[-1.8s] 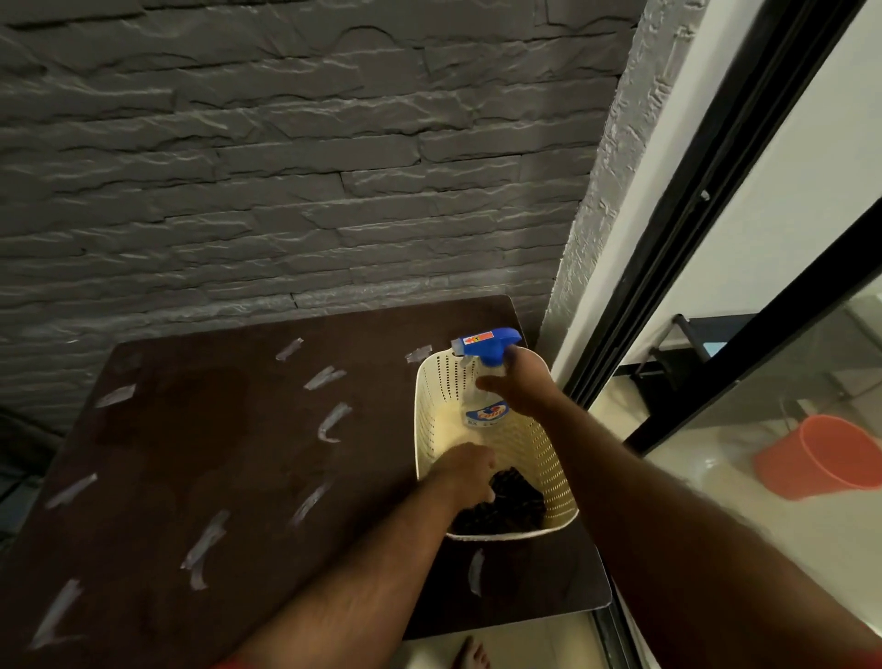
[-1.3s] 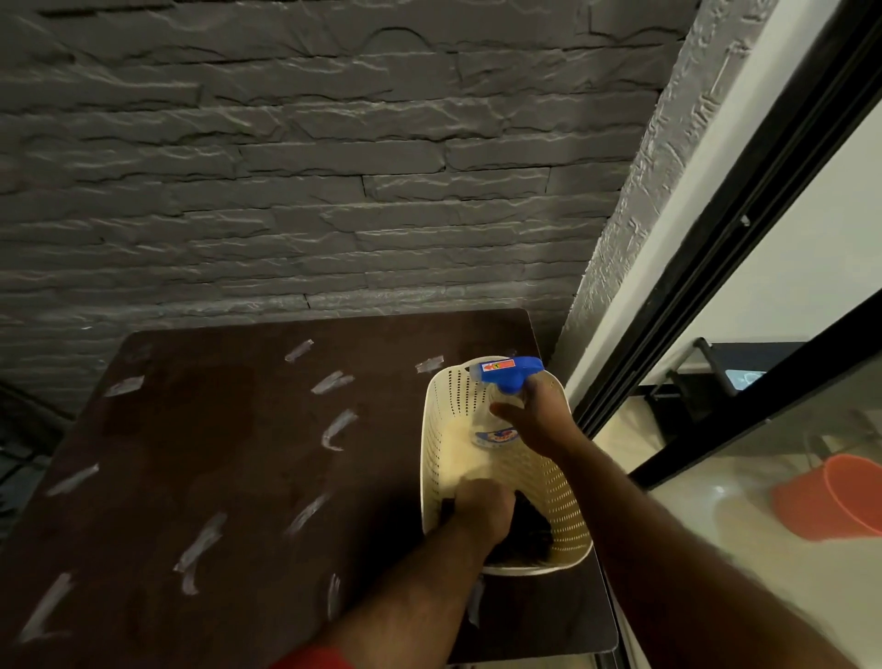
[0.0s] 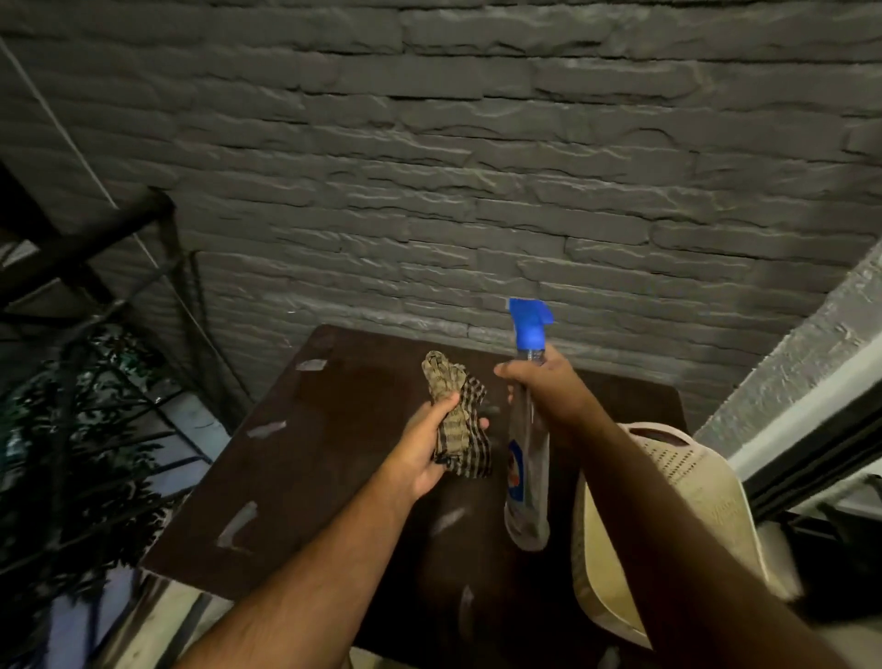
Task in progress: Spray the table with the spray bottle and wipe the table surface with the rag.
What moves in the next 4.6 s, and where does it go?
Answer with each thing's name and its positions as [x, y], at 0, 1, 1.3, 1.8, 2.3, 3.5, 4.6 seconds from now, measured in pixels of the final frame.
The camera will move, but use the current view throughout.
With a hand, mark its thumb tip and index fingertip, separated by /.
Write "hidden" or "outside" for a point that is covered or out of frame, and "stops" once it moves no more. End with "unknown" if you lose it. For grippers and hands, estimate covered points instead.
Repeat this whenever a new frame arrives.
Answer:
clear spray bottle with blue nozzle: [528, 435] [321, 395] [345, 409] [346, 418] [309, 388] [325, 358] [335, 369]
checkered rag: [456, 415] [244, 427] [259, 430] [259, 436] [256, 389] [323, 327] [318, 331]
left hand: [458, 397]/[468, 399] [266, 420]/[270, 420] [278, 424]/[283, 425] [272, 424]/[276, 426] [268, 379]/[265, 396] [336, 344]/[336, 333] [314, 343]/[321, 332]
right hand: [490, 372]/[501, 357] [308, 349]/[315, 334] [324, 359]/[333, 344] [318, 373]/[322, 359] [291, 351]/[308, 343] [317, 320]/[329, 329] [327, 335]/[336, 339]

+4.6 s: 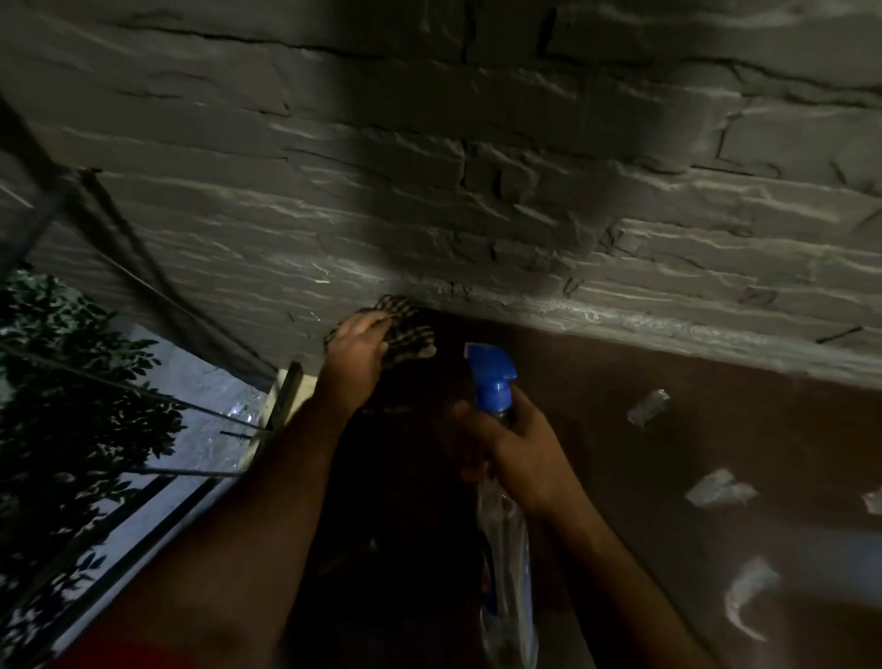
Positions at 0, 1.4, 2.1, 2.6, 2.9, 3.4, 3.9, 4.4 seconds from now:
clear spray bottle with blue nozzle: [500, 513] [516, 551] [507, 566] [519, 639] [513, 637] [519, 631] [555, 598] [565, 587]
checkered rag: [386, 332] [420, 409] [426, 411] [402, 398] [419, 414] [397, 376] [451, 350] [443, 346]
left hand: [373, 342]/[381, 318] [410, 410]/[425, 380] [424, 431]/[443, 402] [402, 400]/[417, 374] [415, 431]/[440, 407] [405, 387]/[414, 358] [462, 359]/[467, 329] [472, 358]/[462, 329]
right hand: [455, 410]/[465, 403] [479, 454]/[482, 437] [473, 451]/[483, 439] [476, 510]/[486, 500] [478, 507]/[485, 497] [484, 517]/[490, 504] [514, 510]/[518, 495] [528, 517]/[538, 488]

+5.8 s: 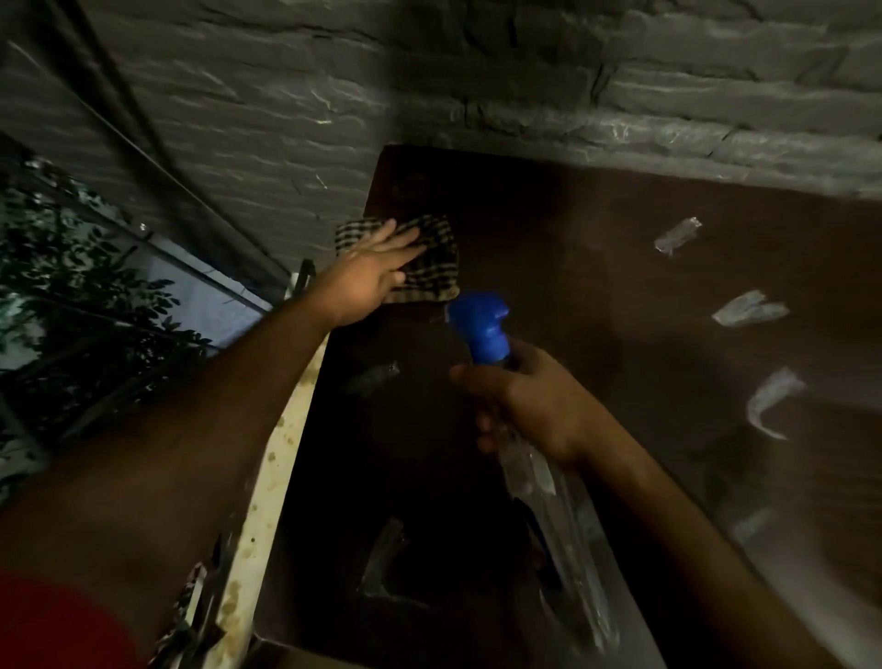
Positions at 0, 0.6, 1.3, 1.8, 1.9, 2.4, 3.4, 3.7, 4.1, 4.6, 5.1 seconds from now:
clear spray bottle with blue nozzle: [531, 469] [549, 501] [531, 537] [497, 563] [484, 561] outside outside outside outside outside outside
checkered rag: [400, 258] [396, 337] [392, 374] [370, 346] [391, 316] [388, 325] [354, 416] [346, 450] [346, 446] [353, 484] [351, 566]
left hand: [395, 267]/[414, 237] [388, 340]/[405, 303] [391, 398]/[414, 363] [377, 350]/[395, 317] [400, 334]/[414, 300] [390, 340]/[411, 305] [363, 448]/[377, 405] [342, 466]/[359, 423] [346, 461]/[356, 416] [369, 516]/[386, 468] [351, 584]/[372, 542]
right hand: [448, 383]/[456, 368] [465, 421]/[472, 399] [450, 458]/[451, 426] [423, 473]/[433, 448] [417, 466]/[431, 439] [370, 606]/[393, 569] [412, 668]/[421, 628] outside/[398, 627] outside/[402, 641] outside outside

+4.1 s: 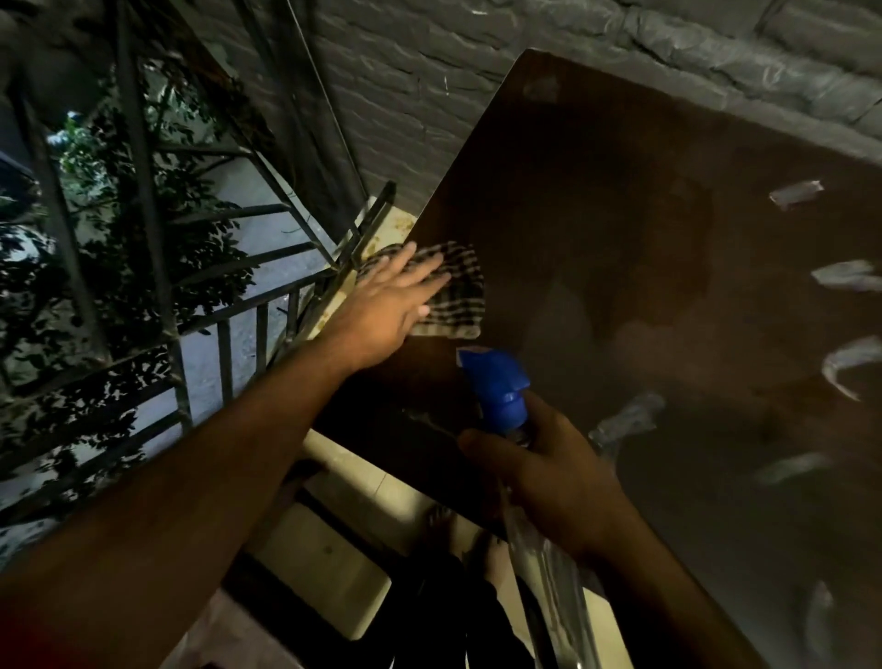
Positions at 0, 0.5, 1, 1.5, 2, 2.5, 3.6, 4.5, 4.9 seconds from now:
clear spray bottle with blue nozzle: [531, 524] [547, 559] [509, 619] [451, 616] [493, 624] [516, 625] [638, 644] [739, 490] [754, 370]
checkered rag: [426, 290] [425, 320] [403, 391] [396, 320] [380, 390] [426, 420] [465, 377] [522, 243] [525, 189]
left hand: [422, 303]/[443, 265] [431, 353]/[458, 317] [397, 409]/[428, 374] [388, 331]/[412, 299] [384, 413]/[406, 375] [433, 458]/[469, 432] [467, 395]/[500, 362] [536, 249]/[540, 220] [541, 186]/[547, 159]
right hand: [457, 437]/[469, 407] [472, 476]/[477, 451] [429, 534]/[441, 495] [373, 537]/[390, 502] [418, 551]/[423, 492] [446, 529]/[455, 487] [587, 522]/[600, 500] [713, 355]/[717, 348] [733, 238]/[734, 235]

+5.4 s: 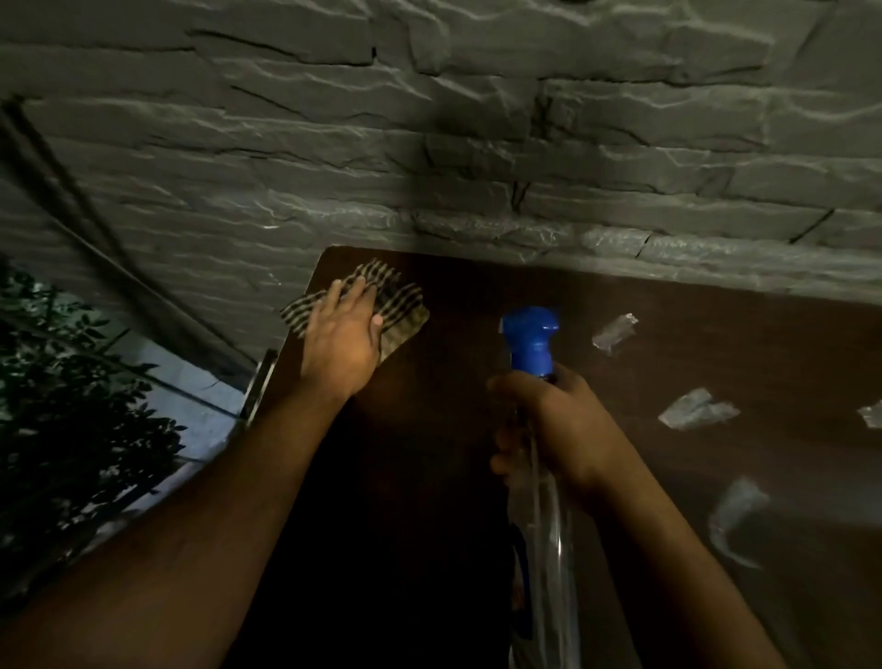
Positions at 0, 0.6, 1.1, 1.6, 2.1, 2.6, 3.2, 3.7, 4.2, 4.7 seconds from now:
clear spray bottle with blue nozzle: [540, 499] [563, 416] [568, 437] [610, 454] [611, 478] [607, 496] [603, 553] [609, 591] [592, 614] outside
checkered rag: [358, 310] [402, 283] [401, 279] [484, 299] [452, 281] [455, 283] [481, 306] [448, 352] [478, 360] [475, 439]
left hand: [376, 313]/[368, 286] [419, 269]/[412, 248] [433, 265]/[407, 259] [507, 303]/[501, 288] [482, 301]/[488, 284] [482, 298]/[486, 279] [492, 313]/[505, 292] [458, 354]/[477, 331] [492, 381]/[507, 362] [478, 448]/[502, 428]
right hand: [488, 383]/[495, 373] [509, 328]/[515, 332] [510, 318]/[515, 330] [549, 345]/[552, 347] [553, 373]/[558, 370] [550, 387]/[555, 384] [536, 447]/[544, 434] [541, 478]/[548, 459] [530, 488]/[537, 473] [535, 557]/[537, 538]

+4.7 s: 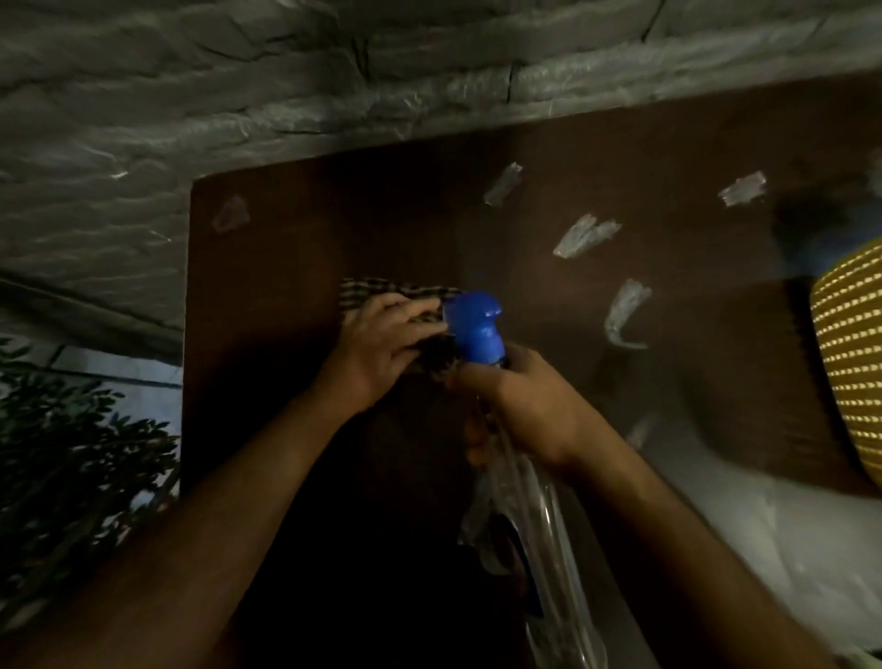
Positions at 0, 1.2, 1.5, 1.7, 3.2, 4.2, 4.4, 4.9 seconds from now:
clear spray bottle with blue nozzle: [521, 490] [595, 622] [586, 652] outside outside outside outside outside
checkered rag: [400, 323] [368, 448] [423, 407] [346, 433] [404, 460] [432, 589] [343, 559] [388, 564]
left hand: [404, 329]/[422, 305] [375, 443]/[388, 409] [443, 423]/[463, 397] [373, 434]/[382, 400] [438, 493]/[447, 450] [456, 614]/[467, 558] [373, 547]/[374, 497] [417, 568]/[419, 517]
right hand: [445, 385]/[449, 373] [517, 562]/[501, 527] [498, 590]/[486, 549] [511, 626]/[499, 587] outside outside outside outside

